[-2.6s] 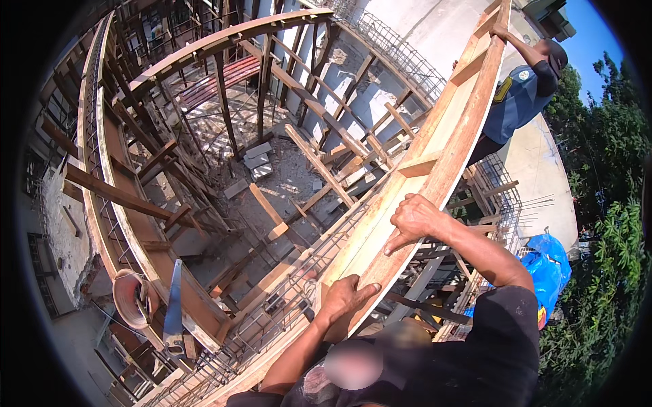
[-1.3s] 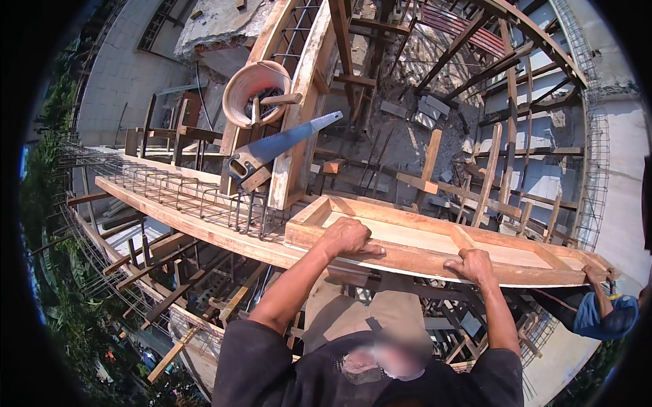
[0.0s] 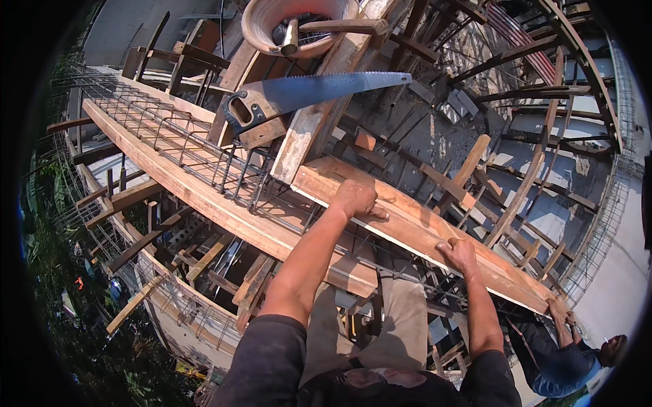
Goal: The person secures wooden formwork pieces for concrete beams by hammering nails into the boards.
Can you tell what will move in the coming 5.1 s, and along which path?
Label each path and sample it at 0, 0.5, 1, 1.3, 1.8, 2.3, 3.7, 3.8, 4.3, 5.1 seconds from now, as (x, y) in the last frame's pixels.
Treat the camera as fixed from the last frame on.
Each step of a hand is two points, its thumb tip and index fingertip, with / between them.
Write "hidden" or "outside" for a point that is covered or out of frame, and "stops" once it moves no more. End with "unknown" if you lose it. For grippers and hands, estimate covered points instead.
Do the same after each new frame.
long wooden formwork panel: (423, 229) (404, 209) (402, 204) (398, 203) (391, 188) (410, 215) (396, 211) (395, 209) (398, 215) (417, 222)
left hand: (386, 217)/(364, 205) (370, 235)/(363, 223) (399, 201)/(389, 213) (392, 198)/(384, 212) (408, 211)/(401, 200) (390, 198)/(393, 187) (277, 168)/(266, 159) (273, 167)/(263, 159) (283, 170)/(277, 161) (328, 176)/(302, 194)
right hand: (437, 245)/(450, 248) (451, 232)/(459, 240) (425, 210)/(437, 217) (421, 207)/(436, 215) (431, 195)/(442, 207) (422, 204)/(440, 217) (401, 221)/(420, 228) (401, 221)/(420, 227) (401, 221)/(420, 228) (447, 231)/(452, 238)

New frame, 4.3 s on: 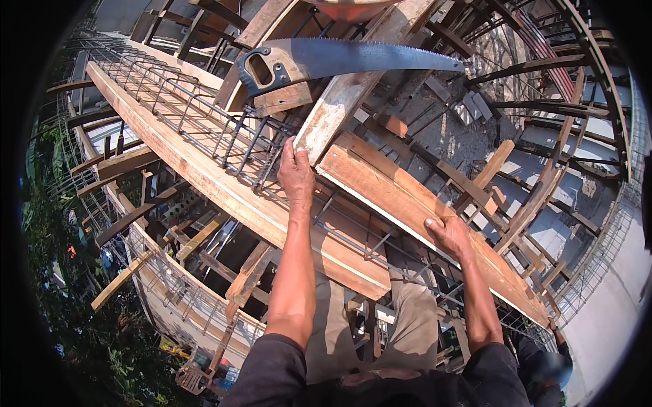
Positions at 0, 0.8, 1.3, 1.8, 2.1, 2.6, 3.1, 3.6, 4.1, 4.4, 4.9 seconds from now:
long wooden formwork panel: (423, 214) (443, 224) (430, 220) (431, 220) (421, 213) (423, 216) (423, 211) (431, 211) (430, 210) (428, 209) (422, 201)
left hand: (303, 150)/(296, 139) (353, 162)/(320, 179) (364, 170)/(327, 188) (367, 164)/(332, 183) (371, 166)/(331, 183) (373, 165)/(334, 181) (378, 157)/(335, 173) (380, 150)/(336, 169) (381, 143)/(336, 166) (384, 146)/(337, 165) (328, 142)/(305, 140)
right hand: (427, 221)/(443, 230) (470, 236)/(472, 244) (477, 253)/(479, 261) (483, 253)/(484, 260) (486, 245)/(487, 257) (492, 242)/(490, 255) (464, 215)/(463, 221) (461, 201)/(463, 210) (462, 197)/(464, 211) (459, 197)/(460, 215) (451, 208)/(449, 221)

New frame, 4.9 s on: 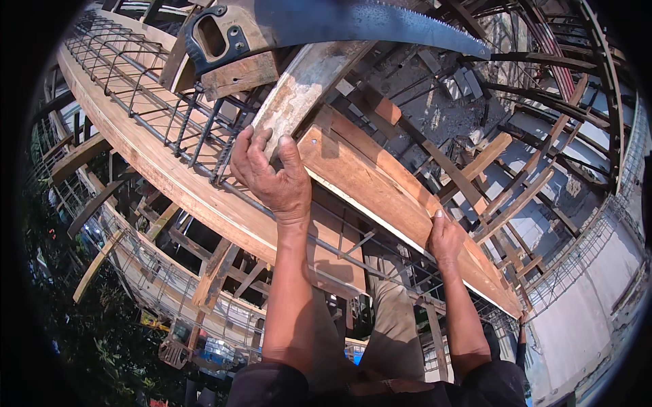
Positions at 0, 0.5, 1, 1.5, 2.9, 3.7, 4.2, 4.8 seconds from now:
long wooden formwork panel: (407, 198) (406, 206) (391, 179) (415, 169) (438, 207) (415, 170) (453, 207) (515, 248)
left hand: (299, 133)/(267, 128) (286, 104)/(262, 109) (294, 102)/(268, 109) (298, 92)/(271, 92) (235, 74)/(225, 52) (297, 93)/(271, 105) (306, 106)/(281, 114) (294, 100)/(276, 108)
right hand: (440, 212)/(435, 223) (408, 219)/(417, 213) (369, 190)/(393, 179) (397, 150)/(409, 157) (404, 192)/(400, 171) (397, 162)/(404, 152) (395, 166)/(414, 156) (333, 102)/(356, 87)

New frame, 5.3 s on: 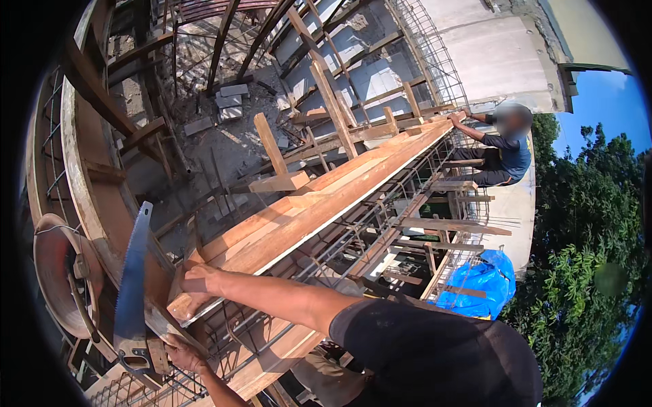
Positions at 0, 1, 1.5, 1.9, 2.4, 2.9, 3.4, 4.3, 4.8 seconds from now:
long wooden formwork panel: (321, 203) (290, 230) (266, 256) (265, 242) stops
hatchet with wooden handle: (80, 280) (80, 280) (80, 280) (77, 292) (80, 259) (104, 278) (144, 281) (193, 289) (201, 281)
left hand: (168, 332)/(167, 338) (169, 330)/(178, 341) (175, 322)/(181, 333) (174, 322)/(181, 334) (175, 320)/(181, 333) (173, 323)/(179, 333) (171, 323)/(177, 334) (164, 322)/(186, 344) (172, 315)/(195, 337)
right hand: (195, 319)/(201, 293) (216, 309)/(219, 286) (187, 315)/(178, 303) (87, 290)/(77, 285) (105, 252)/(96, 228) (164, 299)/(147, 273) (246, 367)/(220, 340) (204, 315)/(208, 316) (205, 297)/(207, 292)

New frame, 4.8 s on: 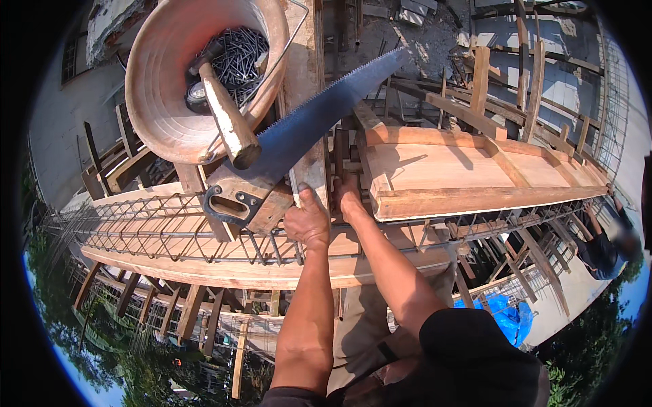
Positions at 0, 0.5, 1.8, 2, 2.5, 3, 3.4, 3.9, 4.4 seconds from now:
hand saw with black handle: (290, 140) (290, 140) (275, 153) (284, 156) (263, 202) outside outside stops
hatchet with wooden handle: (339, 158) (330, 169) (385, 50) (418, 81) (491, 113) outside outside (542, 90) (573, 220)
left hand: (307, 182)/(305, 212) (297, 186)/(298, 216) (305, 179)/(304, 205) (315, 175)/(314, 201) (312, 179)/(310, 200) (312, 180)/(310, 204) (310, 182)/(307, 209) (311, 178)/(309, 204) (309, 174)/(309, 197)
right hand: (337, 176)/(338, 171) (335, 177)/(334, 171) (335, 94)/(353, 89) (359, 99)/(375, 96) (462, 88)/(450, 71) outside outside (506, 136)/(514, 131) (534, 238)/(539, 233)

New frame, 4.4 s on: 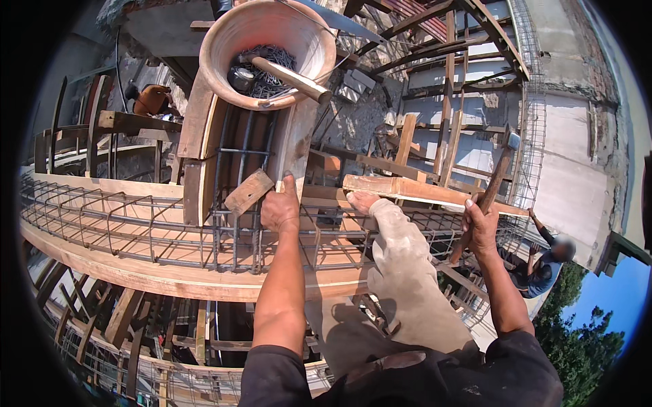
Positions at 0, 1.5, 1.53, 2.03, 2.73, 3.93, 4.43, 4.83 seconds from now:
hatchet with wooden handle: (491, 188) outside outside outside outside hidden (416, 35) (277, 175)
left hand: (291, 175)/(279, 202) (299, 201)/(288, 223) (300, 200)/(288, 222) (306, 199)/(290, 219) (303, 204)/(290, 218) (371, 217)/(363, 244) (378, 211)/(383, 217) (370, 213)/(375, 213)
right hand: (467, 201)/(470, 203) (317, 9)/(318, 0) (317, 9)/outside (318, 9)/outside (319, 8)/outside outside (418, 76)/(385, 67) (300, 156)/(274, 174)

